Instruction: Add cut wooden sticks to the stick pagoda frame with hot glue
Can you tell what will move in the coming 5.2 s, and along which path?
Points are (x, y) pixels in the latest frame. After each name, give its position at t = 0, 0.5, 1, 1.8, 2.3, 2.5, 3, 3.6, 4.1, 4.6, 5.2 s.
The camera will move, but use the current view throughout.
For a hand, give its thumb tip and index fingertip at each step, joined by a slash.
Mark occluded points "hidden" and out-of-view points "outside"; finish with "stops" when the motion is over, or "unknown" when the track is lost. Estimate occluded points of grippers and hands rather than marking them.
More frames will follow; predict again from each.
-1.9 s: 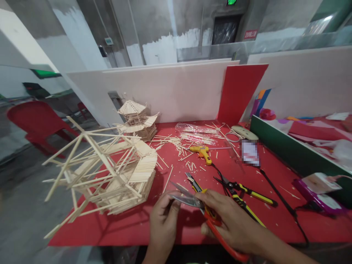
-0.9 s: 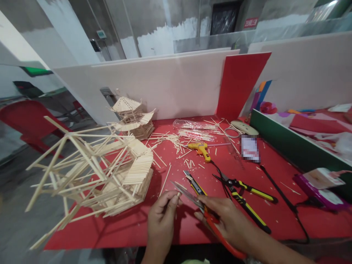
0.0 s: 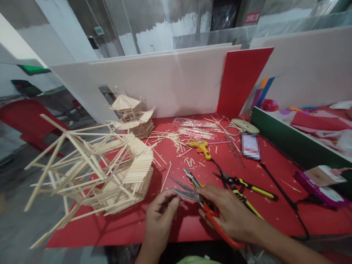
scissors with red and yellow handles: (204, 204) (199, 206) (200, 209) (201, 209) (204, 207) (199, 208) (198, 210) (187, 184) (159, 187) stops
thin wooden stick: hidden hidden hidden hidden (182, 197) (180, 200) (176, 206) (171, 215) (169, 197) (164, 199) (147, 193)
left hand: (178, 198)/(179, 196) (176, 200)/(179, 200) (176, 202)/(182, 205) (181, 201)/(187, 203) (181, 197)/(185, 202) (178, 198)/(182, 209) (178, 200)/(179, 213) (167, 195)/(165, 194) (158, 190)/(158, 191) (159, 195)/(161, 192) (145, 197)/(145, 200)
right hand: (204, 213)/(193, 199) (205, 215)/(193, 205) (208, 220)/(204, 219) (209, 222)/(196, 212) (210, 217)/(199, 208) (209, 217)/(195, 203) (207, 220)/(194, 206) (195, 184)/(188, 175) (185, 199)/(178, 195) (177, 208)/(176, 214) (166, 195)/(163, 196)

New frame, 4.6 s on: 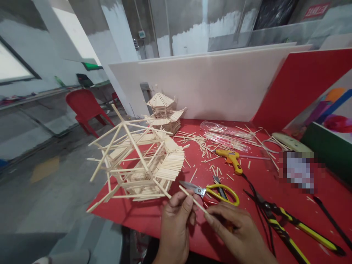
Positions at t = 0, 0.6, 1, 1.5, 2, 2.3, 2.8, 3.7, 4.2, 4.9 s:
thin wooden stick: (194, 201) (180, 190) (174, 185) (171, 184) stops
left hand: (193, 197)/(192, 193) (179, 194)/(175, 196) (166, 188)/(161, 190) (167, 187)/(161, 187) (166, 188)/(160, 187) (164, 188)/(160, 188) (163, 189)/(158, 189) (159, 190)/(157, 190) stops
right hand: (207, 215)/(205, 220) (202, 199)/(198, 199) (192, 194)/(188, 192) (185, 190)/(180, 189) (180, 187)/(175, 186) stops

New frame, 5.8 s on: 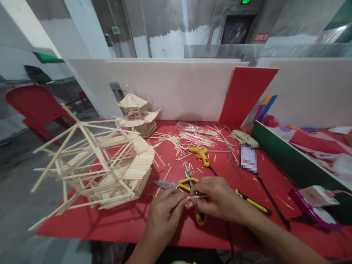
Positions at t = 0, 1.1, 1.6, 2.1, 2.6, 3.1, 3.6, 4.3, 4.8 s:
black and yellow pliers: (246, 199) (246, 199) (232, 198) (279, 208) (199, 200) (195, 199) stops
thin wooden stick: (195, 197) (168, 188) (192, 181) (209, 177) (177, 175) (177, 174) (180, 176) (181, 178) (178, 177)
left hand: (185, 199)/(192, 197) (160, 200)/(161, 202) (187, 194)/(185, 194) (203, 189)/(201, 190) (175, 187)/(174, 190) (172, 186)/(173, 191) (171, 189)/(174, 198) (175, 192)/(175, 206) (173, 193)/(175, 199)
right hand: (195, 199)/(193, 200) (184, 196)/(177, 186) (249, 224)/(239, 191) (278, 238)/(257, 205) (213, 231)/(191, 189) (202, 219)/(184, 186) (203, 220)/(187, 183) stops

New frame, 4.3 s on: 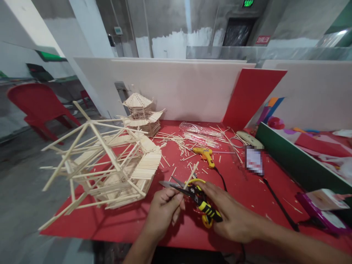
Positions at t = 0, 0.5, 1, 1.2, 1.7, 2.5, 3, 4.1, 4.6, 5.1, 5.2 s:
scissors with red and yellow handles: (190, 185) (190, 185) (190, 185) (190, 185) (190, 185) (190, 185) (190, 185) (190, 185) (185, 206) (193, 222) (192, 222)
black and yellow pliers: (201, 201) (201, 200) (205, 200) (203, 200) (197, 197) (195, 203) (194, 201) (177, 168) stops
thin wooden stick: (190, 178) (187, 177) (180, 187) (178, 186) (172, 186) hidden hidden (163, 193) (161, 200) hidden hidden
left hand: (184, 192)/(184, 206) (183, 193)/(184, 199) (180, 188)/(181, 199) (177, 189)/(179, 196) (172, 193)/(177, 187) (171, 188)/(173, 197) (170, 188)/(172, 197) (164, 194)/(168, 193) (160, 202)/(165, 201) (172, 206)/(175, 207) (171, 206)/(173, 205)
right hand: (213, 223)/(195, 185) (213, 222)/(193, 184) (224, 231)/(194, 196) (225, 241)/(202, 220) (212, 227)/(200, 214) (213, 229)/(186, 195) (208, 222)/(188, 204) (181, 184)/(179, 172) (195, 212)/(187, 191) (194, 242)/(189, 212) (191, 240)/(187, 211)

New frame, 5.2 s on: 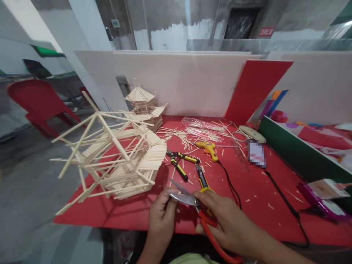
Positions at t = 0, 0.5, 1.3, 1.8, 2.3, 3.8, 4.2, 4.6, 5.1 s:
scissors with red and yellow handles: (200, 207) (201, 208) (201, 209) (201, 209) (203, 209) (204, 209) (204, 209) (205, 210) (207, 211)
left hand: (177, 195)/(179, 194) (179, 195)/(182, 204) (183, 197)/(185, 207) (182, 197)/(185, 203) (183, 196)/(184, 199) (180, 196)/(182, 212) (181, 196)/(184, 204) (183, 196)/(182, 214) (184, 200)/(182, 217)
right hand: (198, 225)/(192, 199) (198, 225)/(194, 205) (208, 221)/(195, 208) (208, 222)/(194, 203) (210, 221)/(196, 202) (207, 217)/(200, 211) (208, 218)/(195, 204) (209, 217)/(203, 214) (211, 218)/(204, 213)

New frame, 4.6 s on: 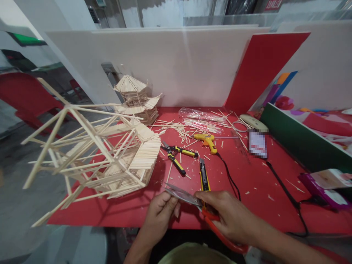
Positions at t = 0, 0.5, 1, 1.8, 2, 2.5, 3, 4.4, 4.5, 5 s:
scissors with red and yellow handles: (202, 207) (205, 208) (218, 187) (261, 184) stops
thin wooden stick: hidden hidden (177, 195) (177, 201) (164, 204) (136, 177) (137, 175) (169, 166) (171, 168) (167, 178)
left hand: (178, 195)/(178, 213) (180, 200)/(179, 216) (178, 195)/(181, 201) (174, 197)/(179, 207) (160, 197)/(165, 207) (140, 186)/(138, 195) (146, 182)/(138, 195) (163, 181)/(165, 188) (166, 181)/(168, 187) (168, 177)/(170, 177)
right hand: (206, 214)/(200, 211) (209, 215)/(202, 211) (219, 195)/(212, 179) (183, 203)/(175, 197) (167, 204)/(162, 205) (151, 179)/(142, 177) (151, 179)/(142, 174) (171, 168)/(174, 175) (174, 170)/(176, 176) (191, 161)/(189, 164)

